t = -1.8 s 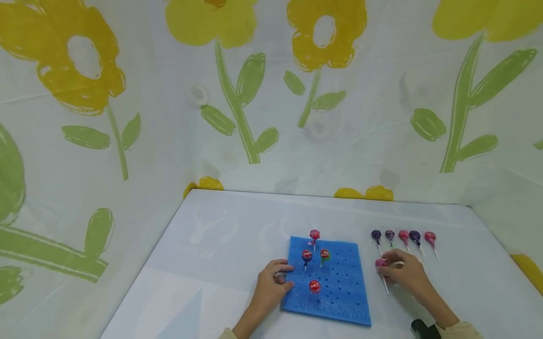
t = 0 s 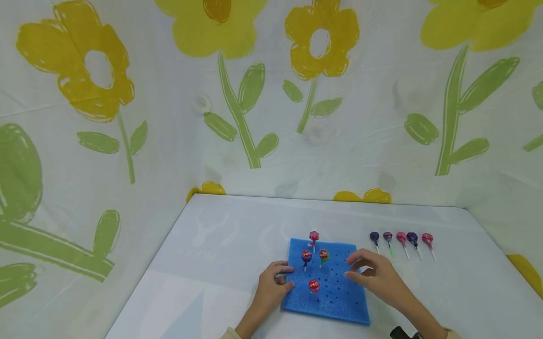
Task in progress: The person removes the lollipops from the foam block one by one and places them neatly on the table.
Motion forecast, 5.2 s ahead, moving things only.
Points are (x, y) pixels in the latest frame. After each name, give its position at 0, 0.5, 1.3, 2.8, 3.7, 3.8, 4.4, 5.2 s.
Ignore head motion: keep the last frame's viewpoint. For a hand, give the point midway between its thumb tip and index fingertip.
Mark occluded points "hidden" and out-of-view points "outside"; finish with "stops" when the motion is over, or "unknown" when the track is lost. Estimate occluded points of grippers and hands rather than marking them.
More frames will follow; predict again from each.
pink lollipop: (314, 287) (314, 287) (313, 286) (341, 268) (368, 262) (371, 262) (388, 261) (398, 263)
right hand: (346, 269) (326, 278) (306, 287) (337, 265) (364, 260) (366, 260) (384, 256) (394, 258)

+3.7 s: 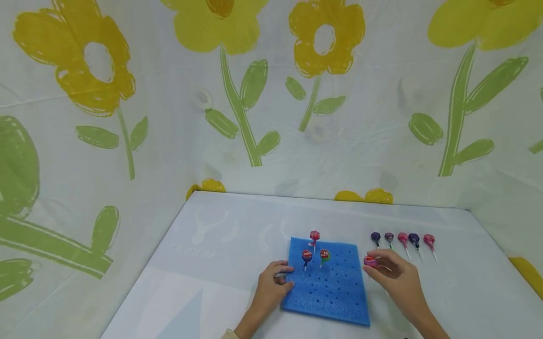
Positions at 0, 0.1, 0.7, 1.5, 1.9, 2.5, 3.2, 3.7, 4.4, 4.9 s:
pink lollipop: (370, 263) (372, 263) (390, 262) (400, 264) (402, 269) (400, 271) stops
right hand: (365, 261) (368, 261) (386, 257) (395, 259) (398, 264) (397, 268) (398, 268) (398, 269) (398, 260) (379, 255)

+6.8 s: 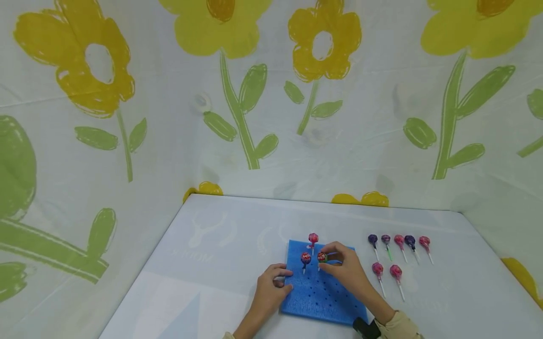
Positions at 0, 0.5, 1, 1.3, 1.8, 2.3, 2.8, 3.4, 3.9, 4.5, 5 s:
green lollipop: (322, 258) (326, 255) (343, 250) (356, 248) (373, 245) (387, 245) (398, 247) (412, 256) (414, 267) (411, 272) (412, 273)
right hand: (319, 259) (324, 254) (340, 249) (354, 247) (371, 243) (385, 243) (396, 243) (408, 252) (410, 264) (408, 273) (411, 273)

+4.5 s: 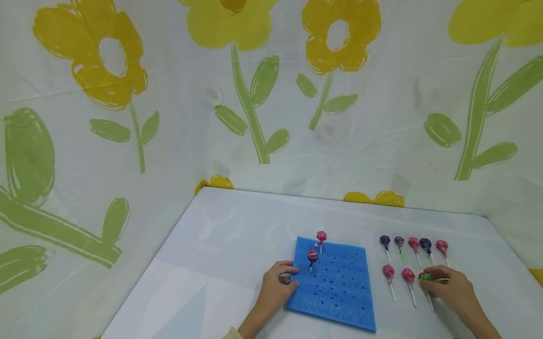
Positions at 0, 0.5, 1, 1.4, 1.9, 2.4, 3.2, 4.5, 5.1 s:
right hand: (422, 278) (424, 278) (423, 277) (427, 277) (422, 263) (394, 255) (348, 241) (318, 240) (329, 234)

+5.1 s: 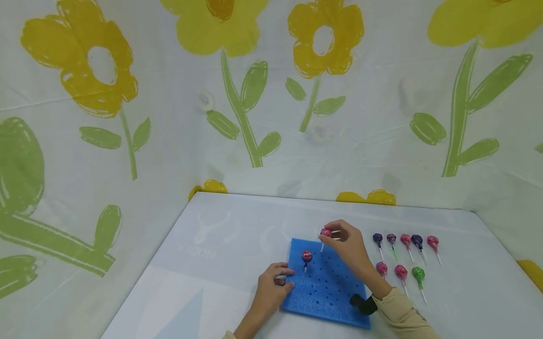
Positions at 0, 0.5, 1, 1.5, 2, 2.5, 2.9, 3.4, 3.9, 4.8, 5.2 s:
pink lollipop: (325, 234) (343, 234) (362, 236) (390, 239) (416, 245) (427, 253) (434, 257) (437, 269) (433, 276) stops
right hand: (322, 233) (340, 231) (359, 233) (386, 235) (411, 240) (423, 247) (428, 251) (433, 264) (431, 272) (433, 273) (440, 268)

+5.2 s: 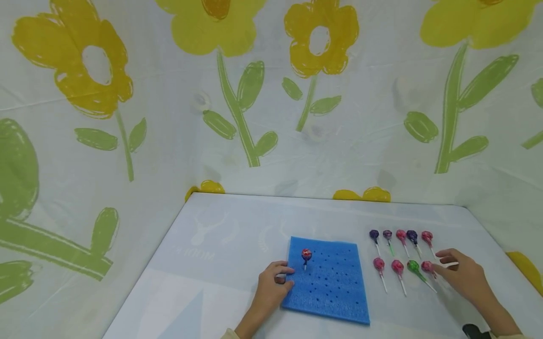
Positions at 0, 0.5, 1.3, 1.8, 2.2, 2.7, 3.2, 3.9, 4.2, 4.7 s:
purple lollipop with red top: (306, 255) (306, 255) (306, 255) (306, 255) (306, 255) (306, 255) (304, 258) (309, 252) (317, 249) (335, 245)
right hand: (435, 263) (413, 253) (361, 251) (334, 252) (317, 253) (305, 255) (299, 260) (304, 253) (312, 248) (330, 244)

